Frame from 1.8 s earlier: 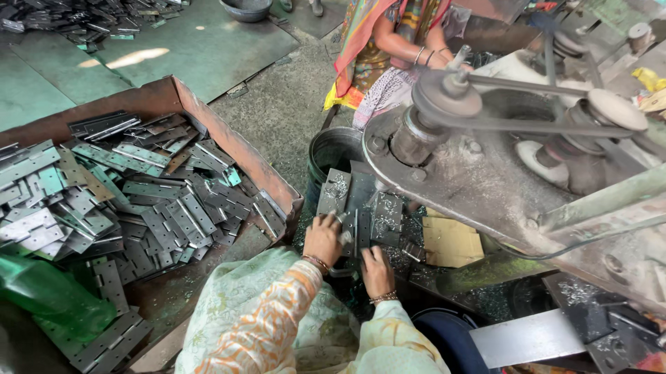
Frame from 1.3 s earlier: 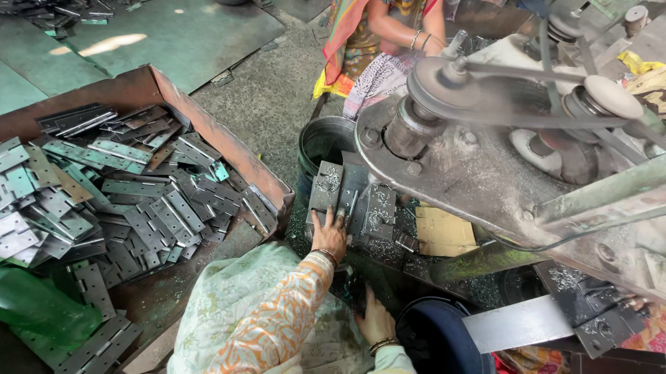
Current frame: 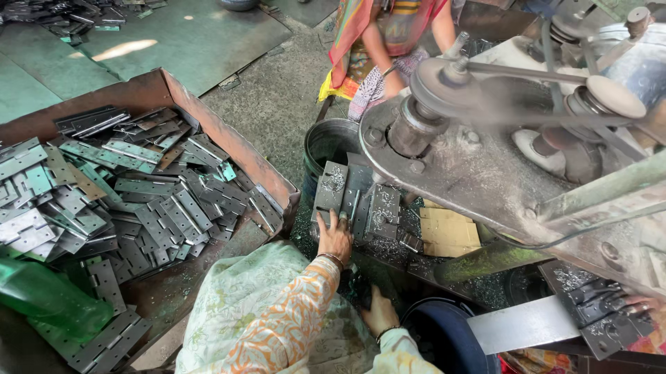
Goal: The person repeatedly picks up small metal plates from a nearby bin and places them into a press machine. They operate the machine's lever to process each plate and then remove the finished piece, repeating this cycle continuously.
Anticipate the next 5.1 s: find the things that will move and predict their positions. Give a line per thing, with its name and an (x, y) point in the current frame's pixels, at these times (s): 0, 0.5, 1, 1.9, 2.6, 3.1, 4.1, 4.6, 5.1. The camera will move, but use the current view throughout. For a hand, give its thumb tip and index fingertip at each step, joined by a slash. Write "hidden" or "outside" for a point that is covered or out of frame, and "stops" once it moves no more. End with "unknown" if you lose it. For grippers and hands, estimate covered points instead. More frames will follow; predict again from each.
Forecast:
steel hinge plate: (355, 209) (355, 209) (357, 200) (359, 186) (356, 176) (360, 174) stops
steel hinge plate: (185, 217) (185, 217) (185, 217) (185, 217) (185, 217) (185, 217) (171, 224) (301, 208) (362, 211)
left hand: (352, 237)/(346, 227) (354, 237)/(347, 225) (354, 236)/(349, 226) (357, 214)/(353, 208) (351, 203)/(350, 195) (355, 207)/(353, 198) (190, 230)/(160, 232) (311, 222)/(296, 208) (359, 243)/(364, 228)
right hand: (363, 309)/(373, 285) (358, 310)/(372, 285) (352, 309)/(367, 287) (365, 303)/(377, 279) (360, 306)/(372, 281) (354, 303)/(368, 276) (362, 294)/(375, 271) (366, 304)/(379, 280) (366, 302)/(379, 281)

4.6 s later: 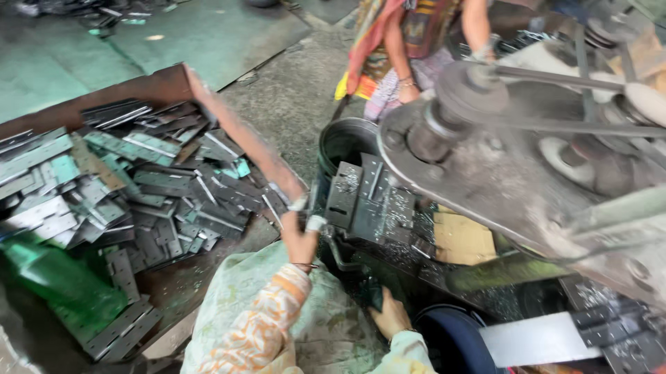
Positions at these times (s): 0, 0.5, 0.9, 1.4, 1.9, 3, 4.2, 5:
steel hinge plate: (311, 208) (372, 215) (374, 206) (371, 199) (373, 195) (372, 195) (372, 190) (375, 183)
left hand: (320, 223)/(306, 208) (368, 247)/(373, 231) (369, 238)/(376, 225) (367, 225)/(362, 215) (369, 220)/(363, 213) (372, 225)/(363, 219) (370, 216)/(364, 211) (366, 204)/(364, 197)

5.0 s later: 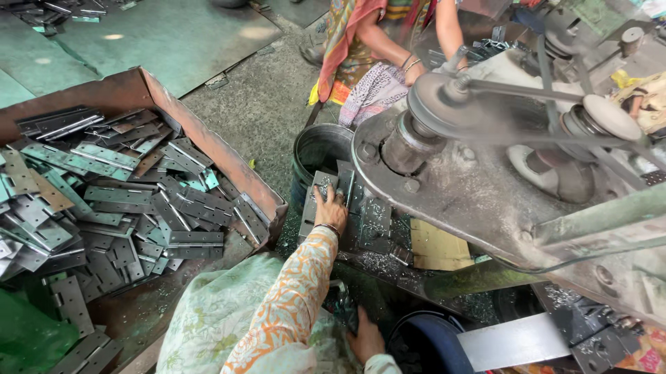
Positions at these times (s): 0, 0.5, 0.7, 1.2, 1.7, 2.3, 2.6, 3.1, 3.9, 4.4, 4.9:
steel hinge plate: (350, 190) (354, 194) (356, 212) (355, 236) (363, 249) (350, 235) (344, 226) (345, 218) (346, 216) (348, 208) (347, 200)
left hand: (342, 211)/(340, 203) (347, 209)/(347, 199) (348, 232)/(344, 221) (334, 260)/(340, 245) (325, 250)/(331, 238) (339, 263)/(335, 242) (338, 256)/(332, 245) (337, 251)/(332, 244) (339, 248)/(334, 239) (339, 239)/(339, 231) (342, 229)/(340, 223)
right hand: (345, 327)/(360, 299) (347, 324)/(363, 292) (356, 325)/(370, 295) (356, 327)/(368, 305) (374, 271)/(376, 264) (351, 272)/(346, 256) (349, 311)/(358, 285) (347, 336)/(361, 309) (345, 325)/(362, 298) stops

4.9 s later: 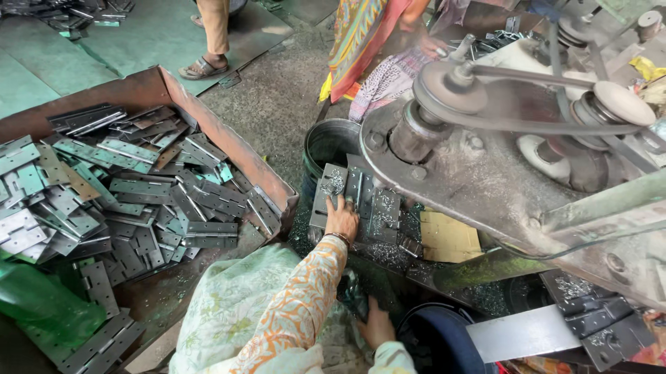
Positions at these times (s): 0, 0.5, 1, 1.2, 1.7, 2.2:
steel hinge plate: (210, 234) (210, 234) (210, 234) (210, 234) (217, 237) (232, 233)
dark metal machine lever: (353, 294) (358, 287) (357, 299) (362, 293) (361, 288) (366, 297)
left hand: (354, 219)/(353, 214) (355, 220)/(352, 211) (358, 216)/(359, 205) (335, 217)/(335, 202) (209, 236)/(190, 228) (231, 228)/(212, 219)
right hand: (356, 316)/(371, 292) (365, 310)/(378, 285) (350, 314)/(369, 288) (357, 313)/(377, 286) (356, 298)/(371, 270) (354, 300)/(369, 274)

